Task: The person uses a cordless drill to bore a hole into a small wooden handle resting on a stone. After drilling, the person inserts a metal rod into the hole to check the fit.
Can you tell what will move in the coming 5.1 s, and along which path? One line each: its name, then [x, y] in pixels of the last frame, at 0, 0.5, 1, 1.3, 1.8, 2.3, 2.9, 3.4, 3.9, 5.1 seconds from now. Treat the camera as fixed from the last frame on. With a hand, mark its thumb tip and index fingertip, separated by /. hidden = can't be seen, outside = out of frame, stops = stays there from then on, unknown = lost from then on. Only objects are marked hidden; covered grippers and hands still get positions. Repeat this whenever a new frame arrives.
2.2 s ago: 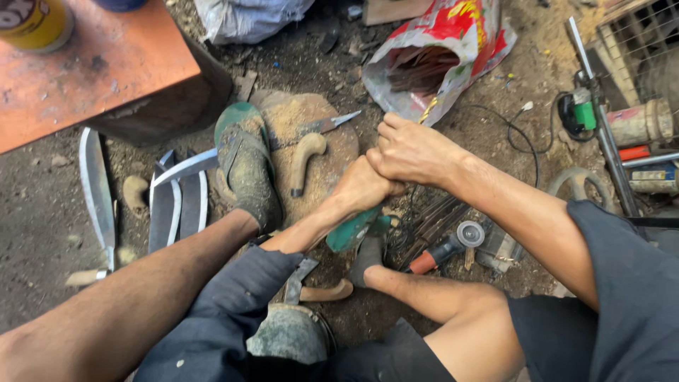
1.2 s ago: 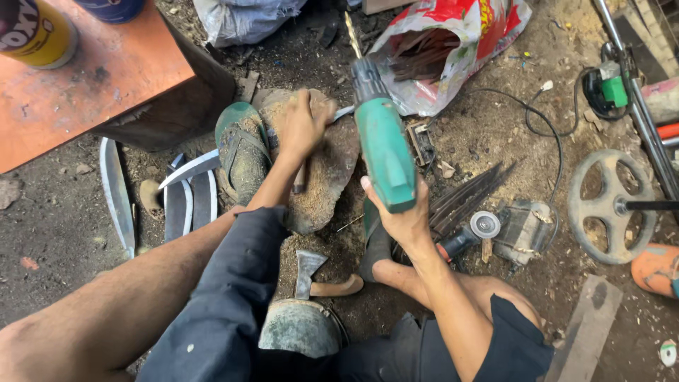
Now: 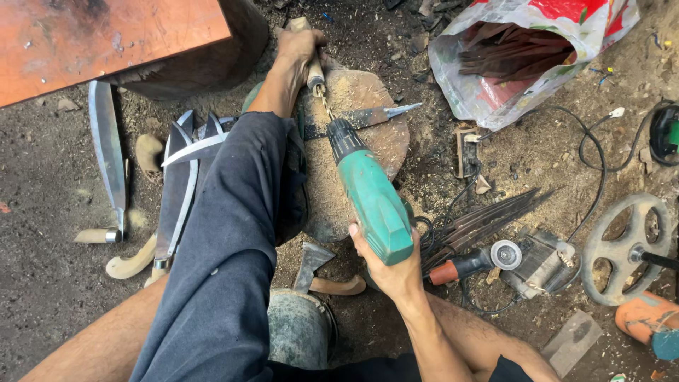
green power drill: [371, 196] [346, 192] [335, 169] [327, 180] [333, 178] [334, 188] stops
curved wooden handle: [312, 64] [317, 68] [317, 68] [316, 81] [319, 81] [317, 85] [313, 88] [315, 90] [313, 90] [309, 78]
left hand: [323, 36]/[317, 35] [335, 41]/[330, 36] [331, 42]/[324, 30] [332, 55]/[321, 38] [330, 56]/[323, 48] [324, 53]/[319, 49] [321, 57]/[312, 48] [317, 53]/[307, 34] [319, 54]/[312, 35] [321, 53]/[323, 52]
right hand: [352, 228]/[357, 222] [332, 231]/[337, 209] [319, 217]/[333, 184] [321, 221]/[333, 187] [321, 220]/[332, 196] [324, 226]/[337, 204] [326, 227]/[335, 206] [320, 229]/[331, 201] [320, 228]/[332, 201] [311, 231]/[317, 223]

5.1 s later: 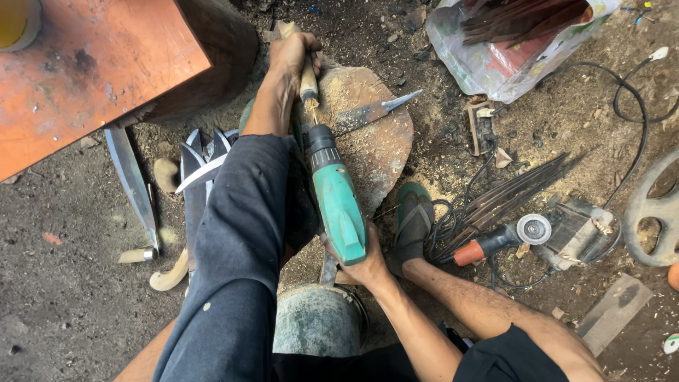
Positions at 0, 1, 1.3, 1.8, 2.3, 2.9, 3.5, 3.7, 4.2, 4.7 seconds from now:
green power drill: [337, 202] [339, 203] [340, 206] [518, 221] [444, 191] [418, 188] [431, 233] stops
curved wooden handle: [307, 74] [303, 82] [306, 76] [306, 41] [325, 66] [348, 83] [366, 101] [395, 126] [540, 150] [533, 152]
long metal blade with tang: [348, 120] [348, 120] [348, 120] [348, 120] [348, 120] [348, 120] [348, 120] [348, 120] [309, 110] [298, 108]
left hand: [314, 47]/[317, 44] [301, 39]/[290, 31] [301, 33]/[288, 22] [308, 14]/outside [339, 52]/[324, 18] [357, 57]/[338, 15] [377, 71]/[372, 61] [387, 85]/[398, 106] [290, 113]/[283, 85] [277, 111]/[284, 80]
right hand: [324, 238]/[330, 229] [322, 237]/[330, 231] [326, 242]/[332, 233] [452, 221]/[464, 202] [417, 189]/[454, 162] [395, 195]/[427, 168] [397, 172]/[439, 138] [395, 166]/[414, 109] [503, 168]/[511, 135] [482, 177]/[506, 156]

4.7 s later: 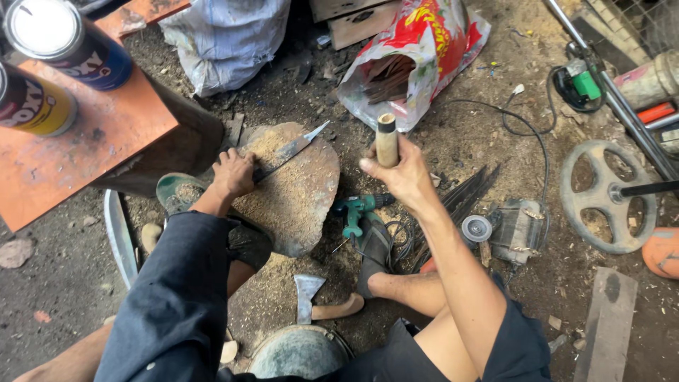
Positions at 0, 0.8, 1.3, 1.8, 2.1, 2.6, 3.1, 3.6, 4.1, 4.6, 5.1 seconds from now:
curved wooden handle: [386, 143] [383, 145] [331, 171] [322, 148] [302, 178] [290, 179] [304, 170] [309, 173] [305, 170] [243, 175] [245, 166]
long metal blade with tang: [260, 172] [245, 141] [250, 60] [256, 45] [191, 29] [227, 56] [237, 42] [251, 65] [227, 50] [187, 29] [187, 39]
left hand: [247, 180]/[252, 159] [278, 136]/[279, 145] [296, 64]/[285, 45] [250, 20]/[272, 36] outside [214, 4]/[241, 25] [267, 65]/[275, 63] [291, 128]/[290, 127] [276, 112]/[281, 109] [186, 34]/[213, 48] [218, 30]/[211, 36]
right hand: [360, 165]/[375, 152] [364, 167]/[373, 140] [319, 192]/[324, 172] [307, 158]/[303, 152] [281, 188]/[289, 171] [267, 183]/[280, 180] [284, 161]/[299, 162] [289, 171]/[300, 166] [284, 167]/[294, 162] [259, 152]/[218, 161] [224, 202]/[240, 170]

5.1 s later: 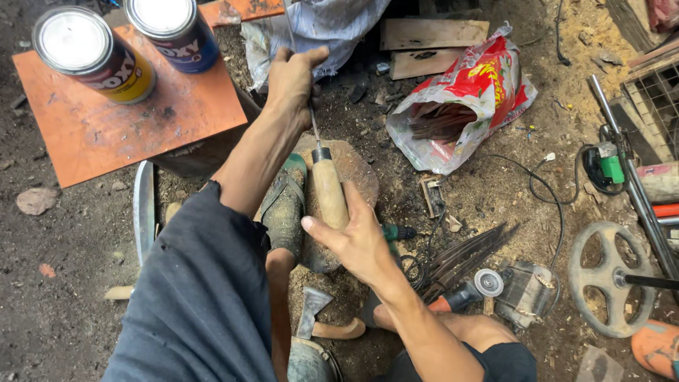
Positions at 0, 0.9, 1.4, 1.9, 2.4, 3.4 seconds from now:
curved wooden handle: [329, 191] [349, 194] [339, 208] [349, 208] [360, 208] [338, 196]
long metal blade with tang: [297, 58] [308, 59] [324, 64] [496, 76] [355, 60] [316, 58]
left hand: [318, 52]/[305, 54] [311, 17]/[307, 7] [340, 57]/[333, 36] [496, 147]/[474, 88] [320, 4]/[363, 22] [328, 66]/[321, 60]
right hand: [306, 223]/[320, 192] [335, 198]/[350, 186] [316, 222]/[329, 212] [342, 212]/[345, 197] [340, 223]/[342, 202] [323, 218]/[330, 205]

